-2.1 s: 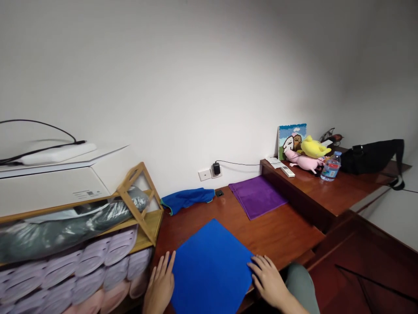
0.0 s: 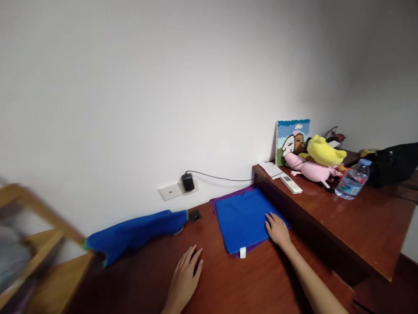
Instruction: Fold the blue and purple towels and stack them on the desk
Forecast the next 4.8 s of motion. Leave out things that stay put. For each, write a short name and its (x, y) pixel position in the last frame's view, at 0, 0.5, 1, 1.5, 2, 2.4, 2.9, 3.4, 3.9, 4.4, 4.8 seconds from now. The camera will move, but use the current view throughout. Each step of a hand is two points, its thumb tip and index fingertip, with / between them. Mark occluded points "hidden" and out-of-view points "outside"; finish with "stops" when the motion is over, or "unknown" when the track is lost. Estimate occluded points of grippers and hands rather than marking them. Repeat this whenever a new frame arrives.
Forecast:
blue towel with green trim: (134, 234) (134, 234) (134, 234) (99, 265) hidden hidden hidden hidden hidden hidden outside
left hand: (198, 261)/(200, 249) outside outside outside unknown
right hand: (268, 222)/(266, 215) (219, 239)/(216, 239) (182, 235)/(179, 235) (117, 207)/(122, 207) unknown

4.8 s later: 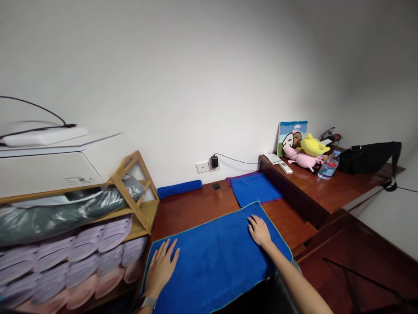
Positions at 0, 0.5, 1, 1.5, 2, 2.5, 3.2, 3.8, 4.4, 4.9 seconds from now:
left hand: (176, 250)/(174, 239) (178, 254)/(174, 240) (205, 237)/(203, 226) (176, 244)/(172, 233) (196, 240)/(193, 229) (170, 248)/(166, 237) (171, 249)/(166, 238) (210, 237)/(210, 226) (175, 241)/(171, 231) (215, 237)/(214, 227)
right hand: (250, 225)/(247, 218) (255, 227)/(255, 218) (237, 223)/(237, 214) (258, 216)/(259, 207) (245, 220)/(245, 211) (258, 216)/(259, 207) (259, 216)/(259, 208) (223, 228)/(221, 219) (260, 214)/(260, 207) (221, 232)/(219, 222)

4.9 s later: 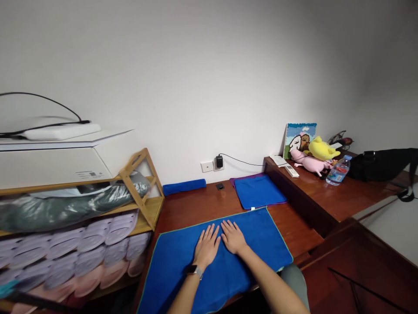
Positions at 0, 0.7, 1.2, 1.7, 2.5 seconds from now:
left hand: (217, 237)/(217, 226) (174, 242)/(174, 231) (203, 246)/(202, 233) (168, 256)/(166, 242) (157, 304)/(157, 280)
right hand: (223, 233)/(221, 223) (259, 216)/(259, 209) (235, 234)/(233, 222) (265, 227)/(265, 218) (271, 250)/(268, 237)

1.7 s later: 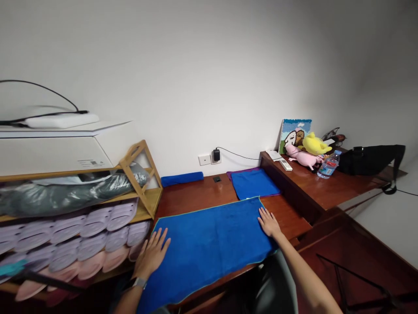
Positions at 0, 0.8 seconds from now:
left hand: (167, 242)/(165, 230) (157, 283)/(157, 263)
right hand: (259, 217)/(259, 209) (264, 237)/(261, 226)

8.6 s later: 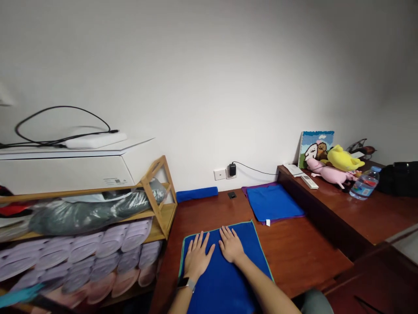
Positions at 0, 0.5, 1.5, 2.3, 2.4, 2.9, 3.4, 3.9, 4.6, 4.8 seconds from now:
left hand: (212, 244)/(208, 232) (218, 241)/(218, 229) (197, 273)/(196, 256) (206, 291)/(202, 270) (217, 279)/(213, 260) (195, 286)/(188, 267) (206, 248)/(201, 236) (222, 256)/(222, 242) (217, 281)/(214, 262) (194, 291)/(192, 271)
right hand: (220, 238)/(219, 227) (228, 236)/(228, 225) (254, 248)/(254, 236) (251, 266)/(253, 249) (239, 265)/(240, 248) (253, 260)/(255, 245) (240, 234)/(240, 223) (228, 252)/(228, 238) (233, 274)/(234, 255) (255, 267)/(256, 250)

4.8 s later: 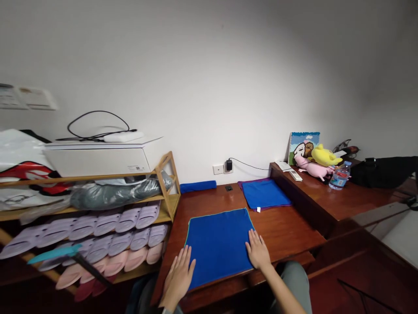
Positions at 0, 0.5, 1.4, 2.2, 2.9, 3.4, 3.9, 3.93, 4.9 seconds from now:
left hand: (194, 260)/(192, 246) (218, 229)/(218, 220) (205, 237)/(204, 228) (210, 225)/(211, 217) (210, 231)/(210, 222) (213, 226)/(212, 216) (207, 230)/(204, 221) (211, 231)/(209, 222) (198, 262)/(196, 248)
right hand: (244, 242)/(246, 231) (220, 226)/(221, 217) (234, 229)/(235, 220) (217, 219)/(217, 212) (222, 226)/(221, 217) (224, 221)/(226, 213) (235, 220)/(237, 212) (232, 222)/(233, 214) (241, 243)/(242, 232)

